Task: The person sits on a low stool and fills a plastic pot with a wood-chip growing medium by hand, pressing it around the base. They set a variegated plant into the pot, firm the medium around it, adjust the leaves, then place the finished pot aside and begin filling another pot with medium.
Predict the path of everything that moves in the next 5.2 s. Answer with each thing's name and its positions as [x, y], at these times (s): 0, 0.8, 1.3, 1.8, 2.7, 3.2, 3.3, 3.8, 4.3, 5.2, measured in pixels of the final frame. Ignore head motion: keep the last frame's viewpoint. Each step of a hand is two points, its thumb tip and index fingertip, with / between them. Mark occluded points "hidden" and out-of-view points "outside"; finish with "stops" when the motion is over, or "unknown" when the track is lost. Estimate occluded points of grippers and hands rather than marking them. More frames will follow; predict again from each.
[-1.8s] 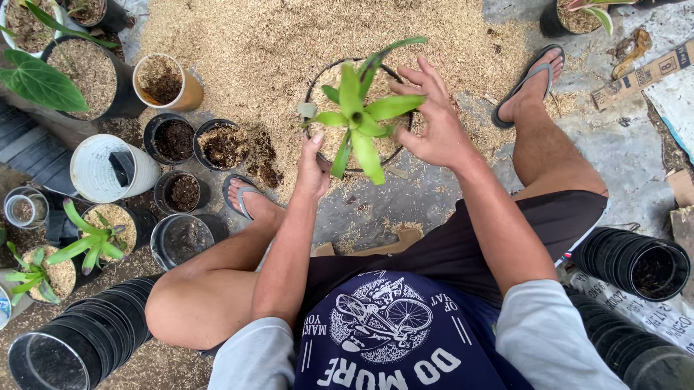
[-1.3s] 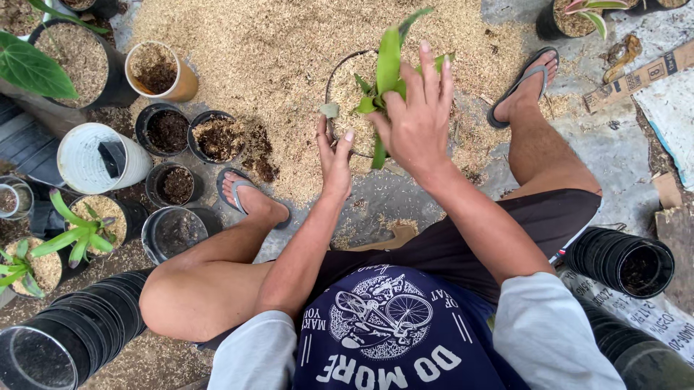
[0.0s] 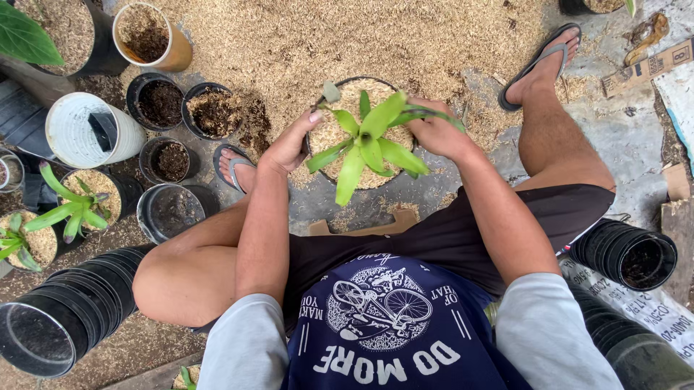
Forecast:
black pot with green bromeliad: [361, 133] [342, 97] [352, 104] [361, 95] [360, 73] [367, 72] [375, 75] [388, 58] [374, 85] [351, 114]
left hand: [315, 111]/[329, 103] [300, 121]/[313, 104] [306, 125]/[324, 113] [319, 118]/[317, 105] [325, 111]/[332, 106] [314, 100]/[330, 86] [319, 98]/[326, 90] [320, 91]/[333, 89] [347, 109]/[304, 60] [339, 130]/[331, 109]
right hand: [407, 118]/[400, 118] [393, 118]/[418, 92] [396, 84]/[404, 68] [404, 70]/[400, 34] [462, 55]/[438, 29] [451, 70]/[424, 65] [432, 78]/[420, 77] [453, 59]/[437, 69] [437, 90]/[426, 71] [388, 112]/[380, 107]

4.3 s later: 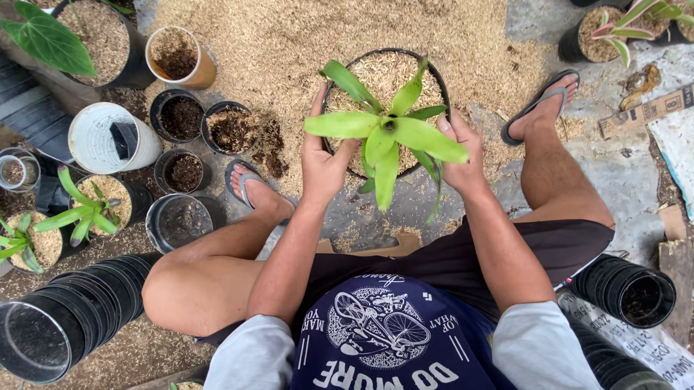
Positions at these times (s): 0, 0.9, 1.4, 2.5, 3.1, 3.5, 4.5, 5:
black pot with green bromeliad: [385, 115] [360, 138] [349, 146] [348, 145] [347, 145] [346, 135] [379, 94] [385, 67]
left hand: [360, 135]/[323, 89] [348, 154]/[342, 134] [348, 156]/[348, 140] [346, 155]/[352, 146] [339, 163]/[341, 141] [329, 146]/[315, 124] [332, 112]/[329, 101] [339, 93]/[362, 102]
right hand: [443, 122]/[433, 104] [396, 140]/[388, 135] [378, 157]/[378, 146] [367, 157]/[357, 145] [371, 138]/[370, 137] [380, 130]/[378, 129] [439, 71]/[430, 77] [445, 64]/[436, 84]

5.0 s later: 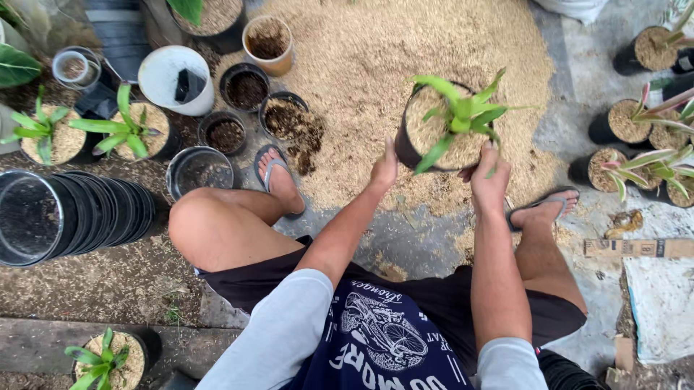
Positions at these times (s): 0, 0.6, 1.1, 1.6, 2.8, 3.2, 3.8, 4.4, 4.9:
black pot with green bromeliad: [442, 127] [427, 135] [384, 63] hidden [113, 361] [142, 373] [136, 344] stops
dusty black plastic pot: [26, 217] [26, 217] [26, 217] [26, 217] [26, 217] [26, 217] [26, 217] [26, 217] [29, 199]
left hand: [396, 131]/[406, 146] [401, 119]/[398, 132] [358, 55]/[360, 66] unknown
right hand: [488, 144]/[475, 156] [477, 145]/[466, 159] [477, 96]/[471, 102] [428, 123]/[435, 118] [411, 149]/[419, 145] [420, 153]/[428, 150] [425, 169]/[441, 166] [422, 187]/[433, 181] [420, 182]/[431, 177]

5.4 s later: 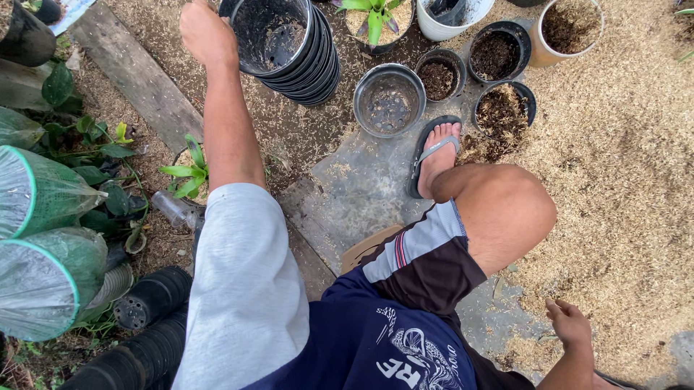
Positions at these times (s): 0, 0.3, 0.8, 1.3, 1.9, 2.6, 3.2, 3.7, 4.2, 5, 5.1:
dusty black plastic pot: [268, 35] [267, 31] [249, 16] [276, 43] [386, 99] [386, 99] [386, 99] [386, 99] [386, 99] hidden hidden
black plastic pot: hidden hidden hidden hidden [262, 40] [264, 33] [265, 31] [258, 29] [253, 48] [382, 100] [385, 102]
left hand: [223, 18]/[209, 12] outside outside [269, 30]/[258, 26] [335, 99]/[333, 101] [227, 22]/[217, 21] [230, 30]/[217, 23] [219, 23]/[209, 21] [202, 0]/outside [351, 102]/[331, 90] [327, 115]/[317, 109]
right hand: [545, 299]/[558, 301] [546, 300]/[558, 302] [545, 298]/[556, 299] [540, 293]/[550, 292] [537, 305]/[546, 305] [537, 296]/[548, 298] [536, 300]/[546, 300] [537, 301]/[548, 302] [535, 293]/[545, 293] [539, 309]/[547, 311] [538, 310]/[548, 313]

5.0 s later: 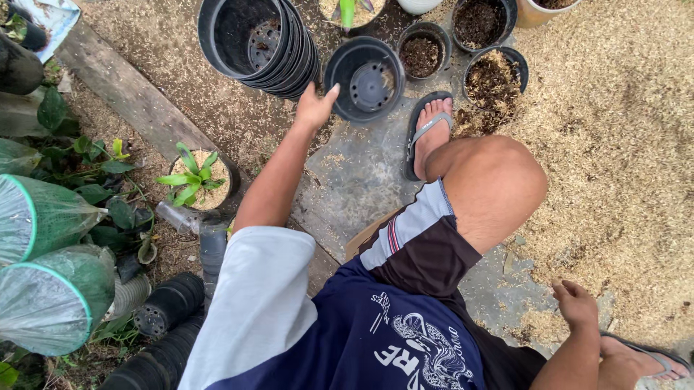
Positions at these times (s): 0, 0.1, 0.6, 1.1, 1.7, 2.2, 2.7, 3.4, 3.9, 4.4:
wide-rimmed black plastic pot: [244, 35] [244, 35] [246, 30] [247, 34] outside [525, 105] [521, 175] [503, 199] [515, 205] [519, 205]
left hand: [334, 86]/[313, 76] [312, 102]/[301, 98] [206, 25]/[199, 26] [202, 33]/[193, 23] outside [512, 62]/[510, 52] [509, 153]/[517, 144] [498, 174]/[503, 166] [508, 178]/[507, 171] [514, 175]/[511, 171]
right hand: [551, 277]/[561, 278] [551, 278]/[562, 280] [548, 263]/[560, 263] [550, 269]/[561, 269] [542, 262]/[554, 263] [527, 284]/[544, 281] [488, 226]/[496, 207] unknown

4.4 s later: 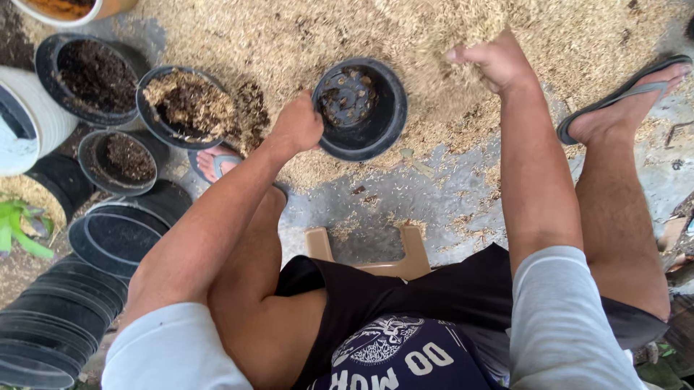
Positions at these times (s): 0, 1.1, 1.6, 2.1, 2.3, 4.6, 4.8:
wide-rimmed black plastic pot: [359, 108] [357, 112] [359, 110] [351, 116] [355, 116] [361, 128] [361, 128]
variegated white-edged plant: hidden hidden hidden hidden hidden [323, 99] [354, 151]
left hand: [311, 113]/[310, 101] [317, 117]/[317, 106] [320, 114]/[320, 110] [326, 112]/[310, 85] [322, 106]/[316, 90] [276, 104]/[280, 102] [332, 149]/[336, 149]
right hand: [442, 55]/[475, 13] [418, 42]/[496, 14] [436, 47]/[471, 33] [372, 136]/[384, 88] [354, 120]/[371, 77] [429, 97]/[434, 90] [434, 133]/[439, 127]

